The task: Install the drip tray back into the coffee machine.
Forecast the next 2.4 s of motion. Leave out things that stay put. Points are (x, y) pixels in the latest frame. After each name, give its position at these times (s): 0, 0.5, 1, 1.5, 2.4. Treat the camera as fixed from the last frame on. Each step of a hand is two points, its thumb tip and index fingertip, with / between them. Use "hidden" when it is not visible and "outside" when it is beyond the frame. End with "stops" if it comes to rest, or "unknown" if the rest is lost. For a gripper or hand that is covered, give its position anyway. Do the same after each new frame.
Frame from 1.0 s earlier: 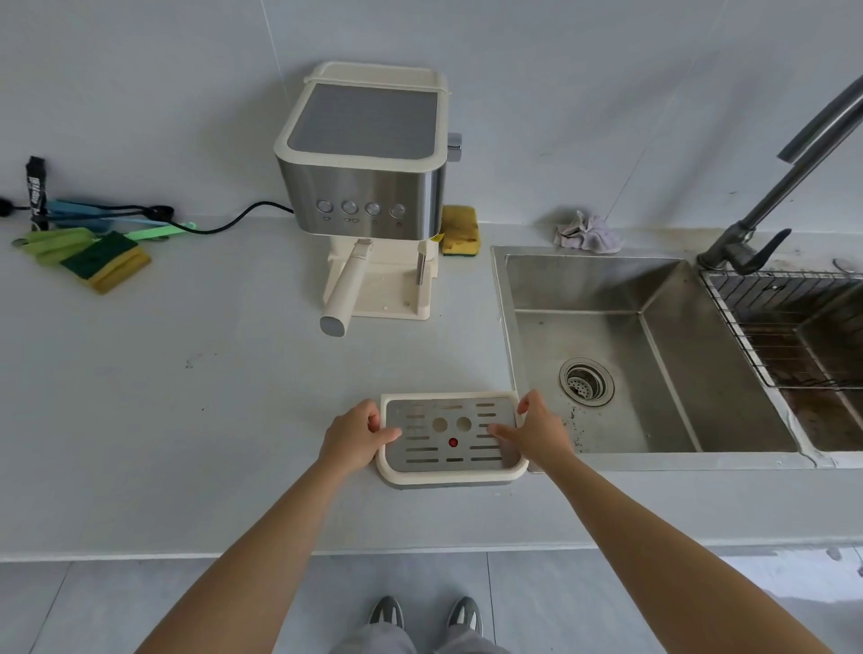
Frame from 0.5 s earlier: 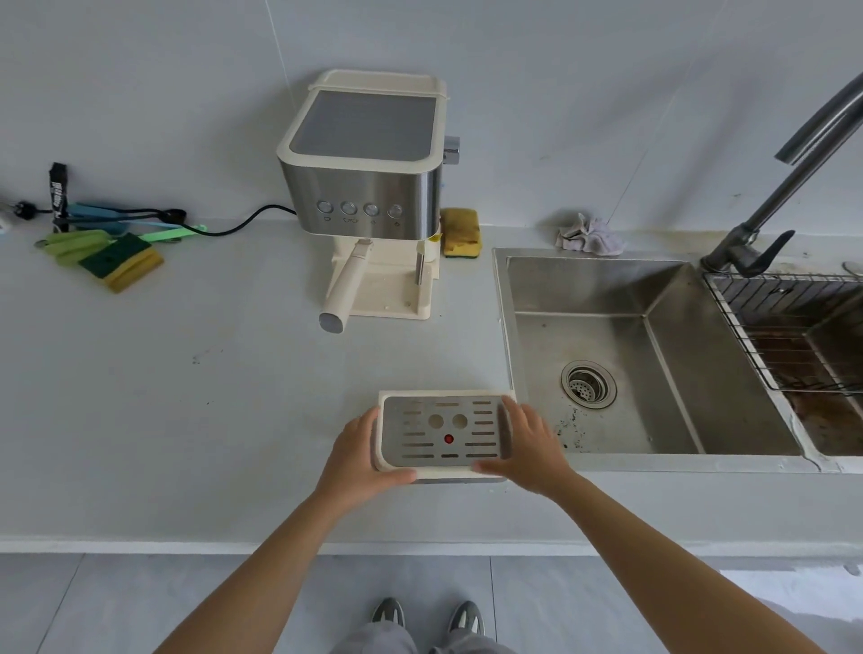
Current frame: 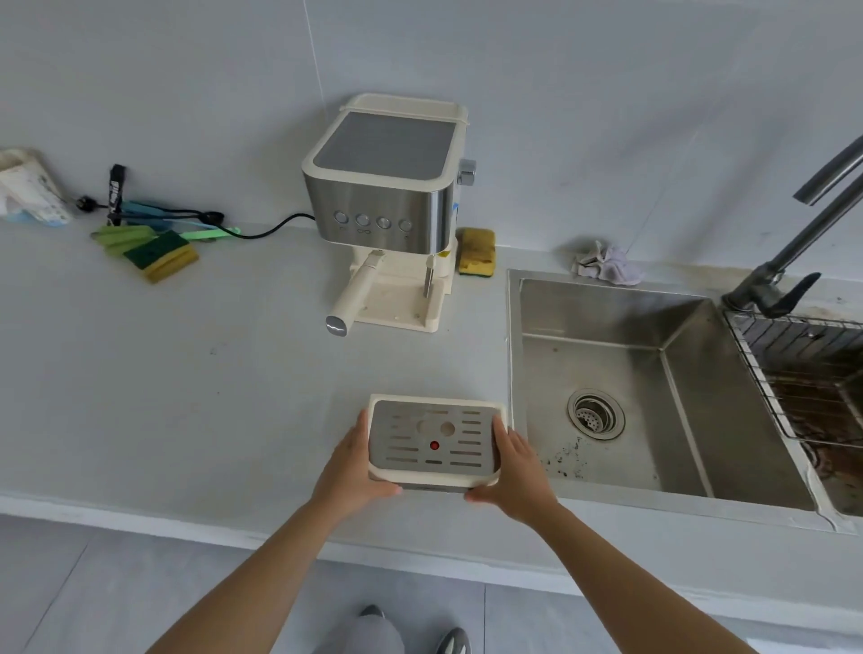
cream drip tray with slotted metal cover: (434, 441) (385, 344) (384, 314) (392, 304) (391, 298)
left hand: (402, 489)/(382, 408) (353, 380)/(333, 315) (356, 340)/(342, 292) (363, 325)/(344, 275) (357, 326)/(337, 280)
right hand: (460, 489)/(493, 405) (405, 386)/(438, 315) (398, 351)/(433, 296) (407, 337)/(433, 299) (405, 336)/(456, 290)

